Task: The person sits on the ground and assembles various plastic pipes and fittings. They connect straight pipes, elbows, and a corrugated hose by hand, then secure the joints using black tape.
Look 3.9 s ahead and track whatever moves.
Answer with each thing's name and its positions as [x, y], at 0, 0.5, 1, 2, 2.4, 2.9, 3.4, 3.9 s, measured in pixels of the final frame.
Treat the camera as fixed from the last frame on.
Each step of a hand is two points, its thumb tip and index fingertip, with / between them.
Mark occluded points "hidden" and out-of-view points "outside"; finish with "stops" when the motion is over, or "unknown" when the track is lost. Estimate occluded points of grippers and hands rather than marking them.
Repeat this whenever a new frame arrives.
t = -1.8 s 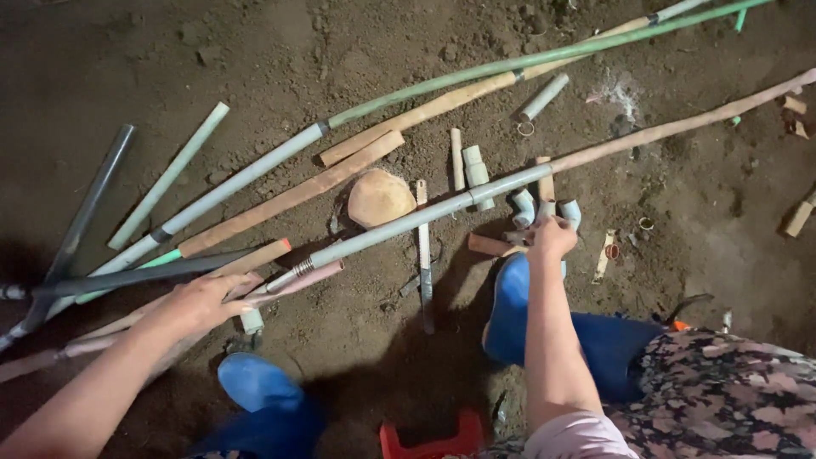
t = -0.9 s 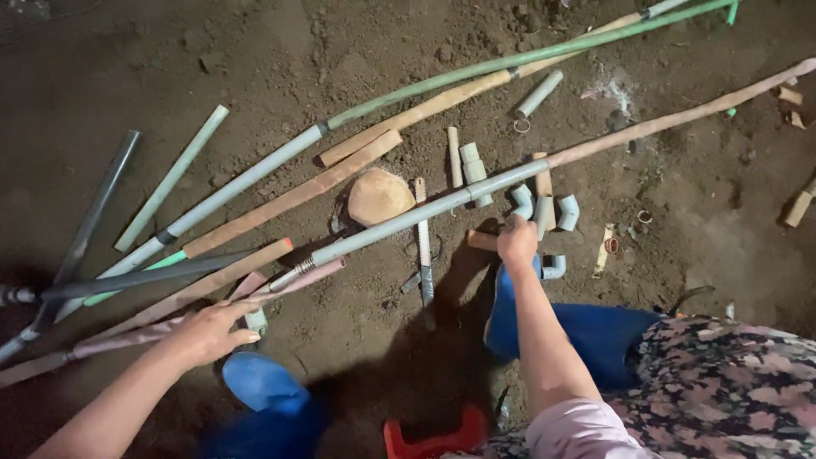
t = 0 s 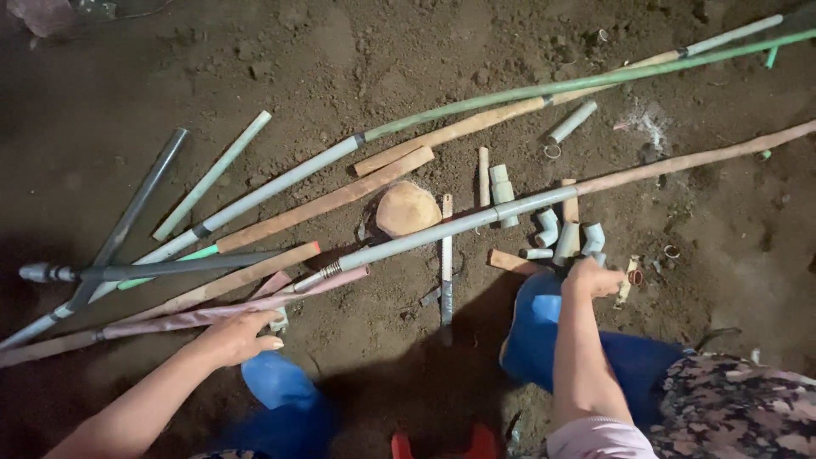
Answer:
short pink hose with gray elbow: [265, 291] [265, 291] [265, 291] [191, 358] [201, 355] [192, 331] [175, 329] [175, 329]
long flattened pink hose with dark pipe end: [121, 330] [121, 330] [121, 330] [116, 331] [119, 300] [113, 309] stops
left hand: [285, 339]/[280, 314] [282, 345]/[275, 321] [248, 380]/[246, 357] [175, 390]/[156, 374] [172, 382]/[161, 369] [141, 354]/[142, 335] [181, 244]/[178, 233] [190, 235]/[191, 225]
right hand: [591, 261]/[614, 268] [550, 217]/[564, 212] [502, 214]/[508, 207] [313, 289]/[304, 286] [305, 226]/[301, 215] [308, 260]/[306, 246] [346, 308]/[342, 297] [362, 320]/[358, 310]

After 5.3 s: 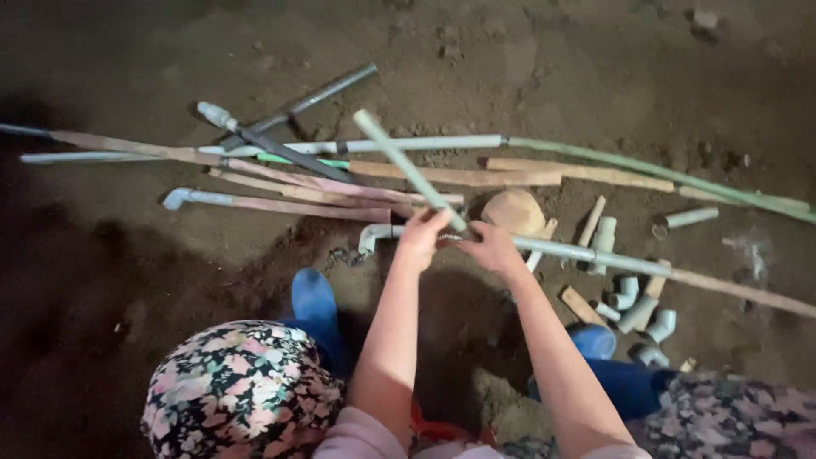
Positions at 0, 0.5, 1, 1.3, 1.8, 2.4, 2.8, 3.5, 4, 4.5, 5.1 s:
long gray pipe with tan hose: [625, 263] [629, 263] [630, 265] [631, 264] [629, 265] [630, 264] [630, 265] [633, 267] [651, 266] [664, 282] [711, 270]
pale green straight pipe: [411, 172] [360, 225] [356, 227] [365, 226] [380, 218] [405, 231] [442, 237] [349, 218] [359, 219] stops
left hand: [455, 213]/[444, 209] [386, 222]/[379, 230] [383, 223]/[372, 233] [390, 223]/[381, 229] [434, 229]/[423, 228] [370, 221]/[362, 229] [451, 239]/[444, 237] [296, 212]/[273, 224] [486, 261]/[484, 241] [487, 268]/[475, 253] [547, 269]/[542, 253]
right hand: [457, 246]/[466, 239] [506, 230]/[494, 246] [503, 233]/[495, 243] [503, 233]/[496, 243] [503, 232]/[495, 244] [497, 236]/[494, 245] [499, 234]/[494, 244] [497, 236]/[497, 243] [510, 239]/[505, 253] [640, 264]/[652, 279] [660, 248]/[652, 267]

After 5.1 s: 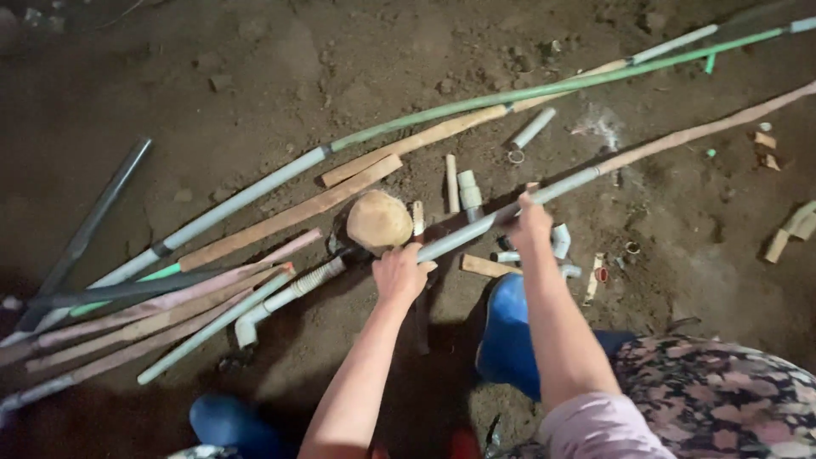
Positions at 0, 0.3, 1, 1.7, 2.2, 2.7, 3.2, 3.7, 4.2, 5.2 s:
long gray pipe with tan hose: [567, 185] [544, 181] [526, 175] [522, 172] [529, 175] [521, 177] [513, 180] [513, 180] [518, 177] [525, 172]
corrugated hose with elbow fitting: [287, 296] [287, 296] [297, 287] [297, 289] [298, 293] [316, 269] [330, 251] [306, 237] [297, 234] [313, 234]
left hand: [431, 265]/[420, 249] [407, 241]/[397, 229] [297, 288]/[307, 295] [321, 279]/[307, 268] [323, 290]/[309, 274] [340, 274]/[328, 254] [323, 251]/[333, 262] [326, 228]/[319, 242] [314, 228]/[301, 233] [339, 227]/[320, 230]
right hand: [517, 186]/[524, 201] [435, 213]/[447, 222] [431, 193]/[430, 210] [387, 214]/[395, 200] [390, 229]/[391, 204] [354, 235]/[362, 227] [375, 215]/[383, 215] [356, 229]/[361, 222] [388, 222]/[390, 230] [402, 200]/[407, 213]

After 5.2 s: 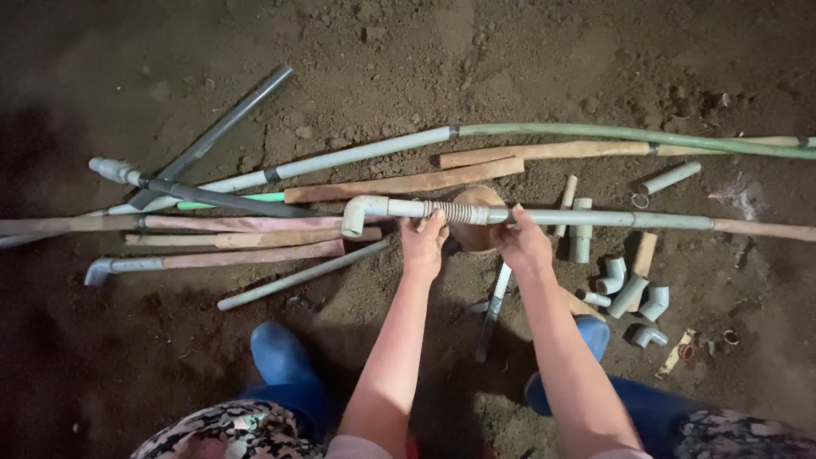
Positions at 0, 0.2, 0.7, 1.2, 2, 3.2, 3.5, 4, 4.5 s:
long gray pipe with tan hose: [663, 221] [662, 220] [651, 219] [650, 216] [653, 212] [642, 198] [649, 193] [647, 196] [636, 206]
corrugated hose with elbow fitting: [423, 209] [425, 212] [409, 210] [401, 212] [391, 215] [369, 197] [372, 215] [372, 198] [373, 203]
left hand: [445, 210]/[423, 206] [449, 212]/[432, 205] [448, 213]/[428, 206] [451, 205]/[428, 201] [457, 210]/[443, 210] [452, 196]/[434, 194] [428, 195]/[415, 205] [444, 199]/[425, 187] [441, 197]/[416, 197]
right hand: [518, 205]/[512, 219] [518, 205]/[512, 219] [504, 203]/[498, 213] [497, 194]/[493, 208] [524, 196]/[516, 211] [510, 189]/[501, 194] [505, 192]/[496, 195] [512, 192]/[503, 193] [508, 191]/[496, 199]

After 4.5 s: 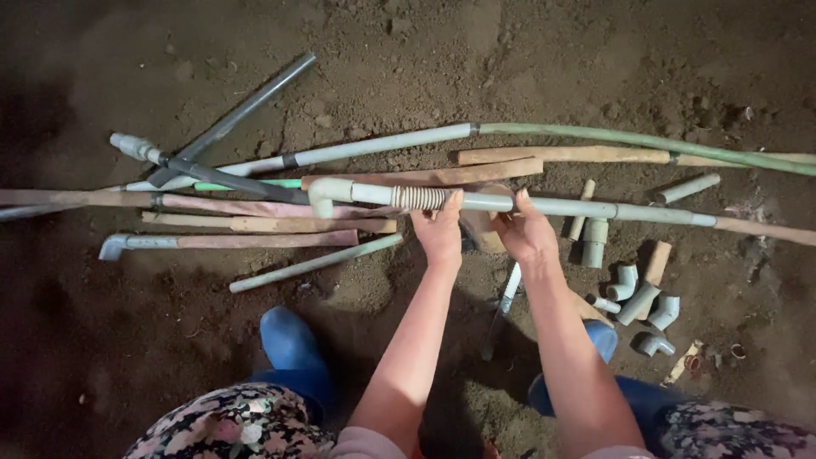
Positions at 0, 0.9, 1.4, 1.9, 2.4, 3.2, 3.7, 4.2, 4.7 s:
long gray pipe with tan hose: [653, 214] [655, 217] [686, 228] [684, 230] [678, 231] [682, 228] stops
corrugated hose with elbow fitting: [390, 195] [402, 210] [442, 213] [441, 213] [436, 212] [454, 207] stops
left hand: [459, 193]/[434, 192] [460, 209]/[441, 211] [499, 212]/[477, 219] [501, 210]/[474, 220] [463, 225]/[447, 228] [471, 232]/[459, 213] [391, 215]/[380, 181] [278, 177]/[281, 172] [308, 233]/[312, 199]
right hand: [526, 191]/[512, 198] [528, 198]/[519, 209] [567, 210]/[555, 226] [504, 216]/[517, 202] [501, 218]/[505, 208] outside outside outside outside

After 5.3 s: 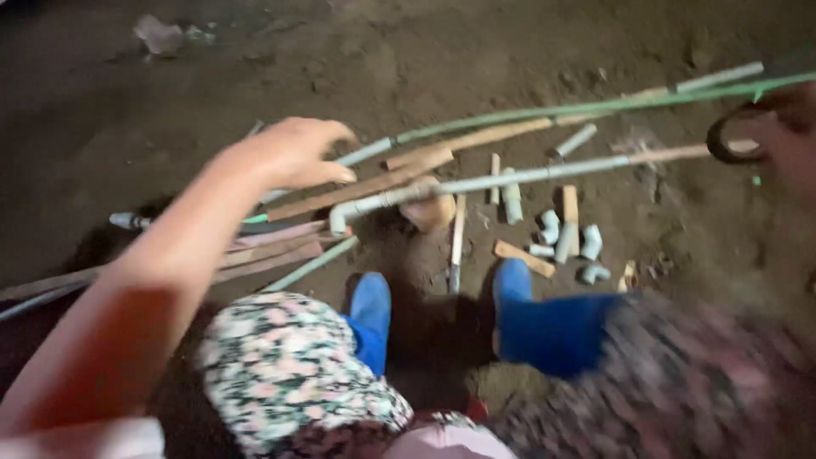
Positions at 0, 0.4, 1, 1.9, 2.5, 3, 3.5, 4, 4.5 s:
long gray pipe with tan hose: [580, 167] [580, 167] [580, 167] [580, 167] [580, 167] [575, 170] [569, 184] [550, 175] [544, 165]
corrugated hose with elbow fitting: [385, 199] [385, 199] [385, 199] [385, 199] [385, 199] [385, 199] [366, 191] [347, 186] [348, 214]
roll of black tape: [736, 138] [459, 113] [443, 175] [426, 208] [427, 224] [420, 239] [385, 212] [377, 204] [384, 224]
left hand: [349, 181]/[350, 142] [433, 111]/[434, 98] [433, 170]/[433, 174] [432, 219]/[421, 196] [435, 220]/[432, 217] [422, 225]/[423, 233] [378, 195]/[378, 197] [370, 196]/[368, 194] [397, 214]/[396, 211]
right hand: [737, 125]/[742, 115] [466, 123]/[467, 106] [448, 180]/[454, 170] [433, 205]/[433, 204] [437, 199]/[436, 200] [446, 203]/[442, 180] [425, 203]/[419, 186] [399, 189]/[392, 174] [391, 177]/[384, 162]

